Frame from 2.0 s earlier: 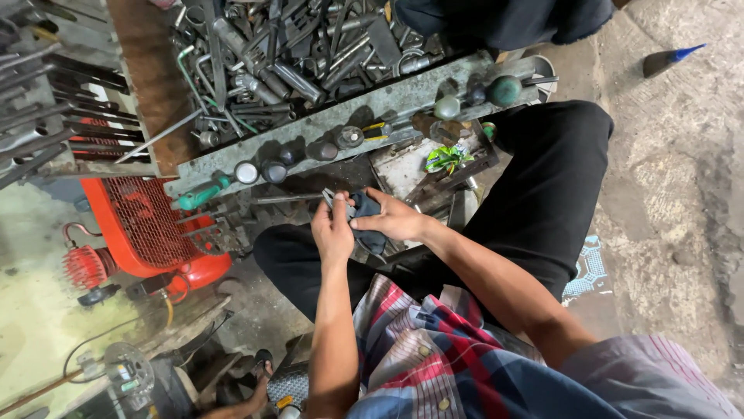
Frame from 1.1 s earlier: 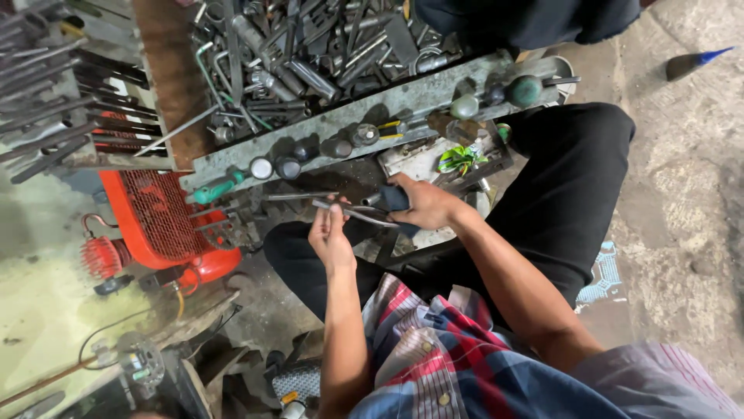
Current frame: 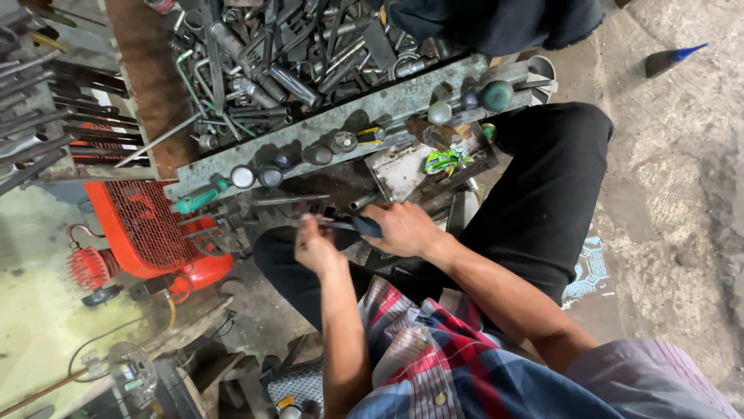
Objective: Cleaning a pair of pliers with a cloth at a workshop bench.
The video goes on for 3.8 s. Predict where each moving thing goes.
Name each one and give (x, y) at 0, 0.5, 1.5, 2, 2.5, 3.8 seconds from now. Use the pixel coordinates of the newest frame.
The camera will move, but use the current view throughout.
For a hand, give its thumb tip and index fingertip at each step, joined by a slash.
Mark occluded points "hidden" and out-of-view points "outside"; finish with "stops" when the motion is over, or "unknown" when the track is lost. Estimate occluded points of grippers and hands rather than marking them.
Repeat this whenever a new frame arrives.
bare metal pliers: (342, 225) (248, 232) (336, 58) (337, 37) stops
small dark blue cloth: (367, 226) (377, 221) (373, 224) (378, 227) (390, 195) (394, 203)
left hand: (306, 215)/(311, 218) (210, 218)/(199, 198) (345, 24)/(308, 27) outside (311, 196)/(301, 186) (353, 218)/(342, 190)
right hand: (365, 238)/(369, 215) (373, 236)/(375, 212) (370, 242)/(370, 218) (372, 244)/(369, 218) (423, 172)/(394, 168) (412, 174)/(380, 180)

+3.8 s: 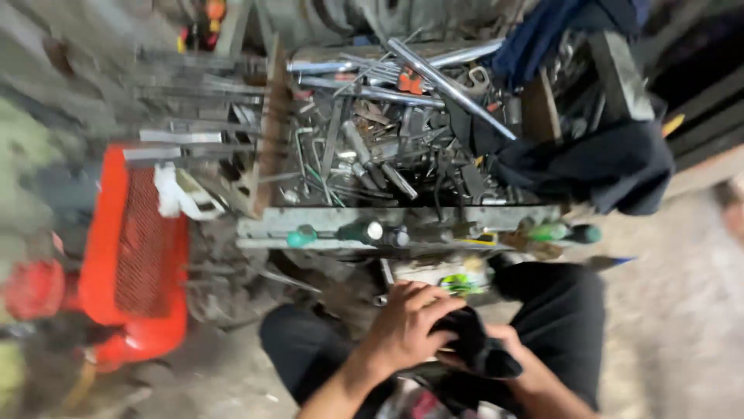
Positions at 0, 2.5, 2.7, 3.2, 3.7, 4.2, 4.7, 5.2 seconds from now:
small dark blue cloth: (472, 341) (431, 329) (409, 364) (384, 376) (400, 362) (404, 367) (403, 357) (398, 373)
yellow-handled pliers: hidden (345, 325) (367, 370) (367, 366) (383, 357) (377, 358) (374, 343) (377, 349)
left hand: (451, 336)/(460, 310) (327, 293)/(325, 284) (362, 344)/(357, 336) (372, 375)/(365, 355) (394, 370)/(384, 346) (385, 369)/(379, 355) (376, 347)/(368, 357) (383, 353)/(376, 358)
right hand: (477, 324)/(443, 313) (441, 344)/(413, 341) (415, 344)/(384, 339) (387, 368)/(377, 359) (404, 359)/(399, 349) (410, 362)/(412, 351) (418, 349)/(411, 340) (390, 365)/(390, 358)

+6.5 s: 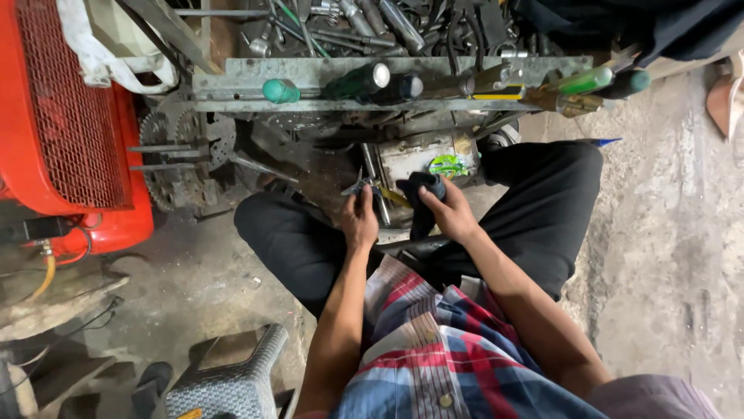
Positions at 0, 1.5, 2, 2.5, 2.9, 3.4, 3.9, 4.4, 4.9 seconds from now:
small dark blue cloth: (423, 196) (424, 230) (417, 219) (425, 226) (425, 228) (426, 228) (422, 225) (420, 233) (403, 213)
yellow-handled pliers: (372, 189) (374, 191) (381, 199) (379, 193) (382, 197) (376, 193) (384, 203) (381, 200) (381, 191)
left hand: (364, 187)/(370, 199) (367, 188)/(371, 198) (389, 197)/(387, 201) (377, 193)/(378, 202) (380, 193)/(379, 204) (374, 190)/(375, 202) (383, 197)/(383, 204) (381, 197)/(377, 209) (389, 199)/(388, 201)
right hand: (419, 193)/(419, 188) (405, 210)/(388, 227) (410, 206)/(399, 211) (412, 210)/(402, 216) (411, 210)/(400, 217) (413, 215)/(404, 217) (414, 214)/(401, 214) (420, 226)/(404, 221) (400, 225)/(403, 214)

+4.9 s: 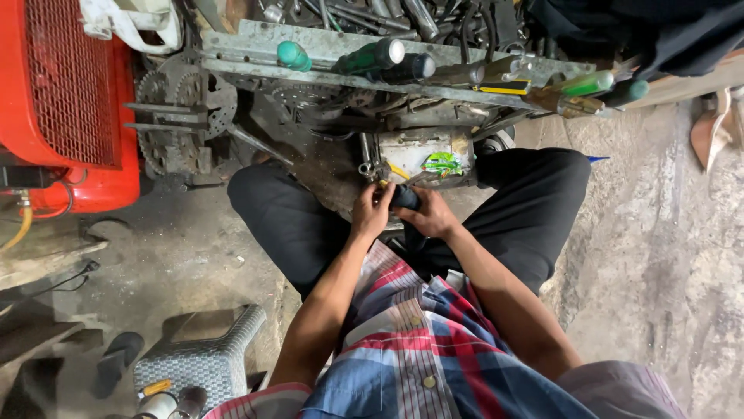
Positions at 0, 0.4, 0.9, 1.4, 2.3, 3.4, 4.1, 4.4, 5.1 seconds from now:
small dark blue cloth: (405, 200) (444, 162) (423, 174) (419, 185) (425, 182) (458, 164) (442, 161) (417, 176) (412, 181)
yellow-handled pliers: (385, 176) (385, 177) (399, 183) (403, 197) (404, 182) (411, 192) (410, 195) (409, 204) (409, 204)
left hand: (392, 185)/(391, 187) (386, 185)/(386, 192) (403, 195)/(403, 205) (407, 200)/(406, 212) (402, 194)/(395, 199) (418, 209)/(408, 201) (415, 209)/(405, 197) (418, 214)/(403, 206) (416, 211)/(405, 200)
right hand: (400, 212)/(404, 202) (443, 166)/(441, 162) (417, 177)/(428, 153) (415, 200)/(420, 165) (416, 183)/(422, 176) (458, 160)/(463, 150) (432, 169)/(446, 145) (408, 187)/(419, 158) (414, 192)/(415, 168)

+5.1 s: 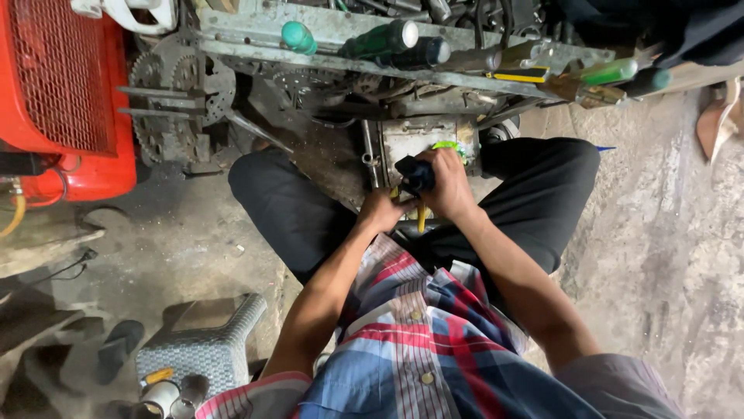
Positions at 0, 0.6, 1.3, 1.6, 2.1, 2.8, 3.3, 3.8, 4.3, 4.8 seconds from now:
small dark blue cloth: (415, 175) (411, 170) (438, 159) (407, 181) (424, 165) (455, 146) (430, 161) (452, 159) (430, 160) (433, 160)
yellow-handled pliers: (410, 198) (408, 195) (409, 194) (409, 206) (412, 197) (415, 197) (412, 194) (409, 183) (412, 186) (415, 191)
left hand: (418, 205)/(406, 194) (409, 204)/(397, 195) (415, 204)/(396, 203) (416, 208)/(398, 205) (421, 208)/(396, 207) (419, 211)/(395, 210) (421, 203)/(402, 201) (418, 196)/(407, 194) (419, 198)/(416, 194) (416, 201)/(406, 203)
right hand: (417, 186)/(419, 161) (408, 182)/(416, 157) (426, 173)/(440, 155) (411, 188)/(411, 166) (413, 171)/(434, 149) (438, 145)/(462, 132) (420, 162)/(438, 153) (442, 153)/(457, 145) (422, 174)/(439, 145) (427, 170)/(440, 145)

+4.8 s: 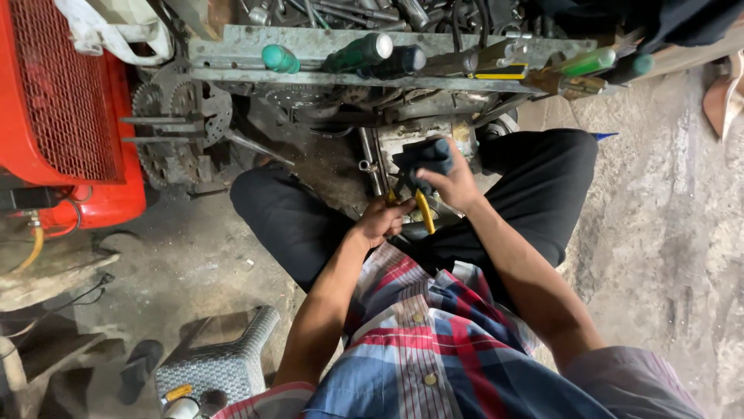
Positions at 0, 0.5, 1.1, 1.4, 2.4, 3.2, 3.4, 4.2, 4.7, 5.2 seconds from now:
small dark blue cloth: (424, 159) (445, 153) (431, 139) (417, 169) (421, 160) (451, 148) (412, 159) (453, 145) (418, 153) (423, 161)
yellow-handled pliers: (409, 192) (393, 188) (405, 187) (406, 196) (387, 195) (388, 179) (381, 177) (387, 180) (381, 180) (372, 179)
left hand: (411, 202)/(402, 205) (393, 196)/(387, 209) (401, 200)/(394, 210) (407, 202)/(402, 209) (389, 191)/(405, 216) (385, 187)/(375, 168) (387, 187)/(379, 167) (378, 180)/(376, 172) (375, 180)/(371, 176) (364, 178)/(365, 179)
right hand: (419, 170)/(430, 144) (430, 161)/(442, 140) (417, 145)/(438, 126) (415, 174)/(412, 155) (404, 173)/(420, 149) (437, 144)/(455, 136) (403, 166)/(428, 144) (434, 151)/(452, 134) (408, 156)/(429, 139) (411, 166)/(427, 149)

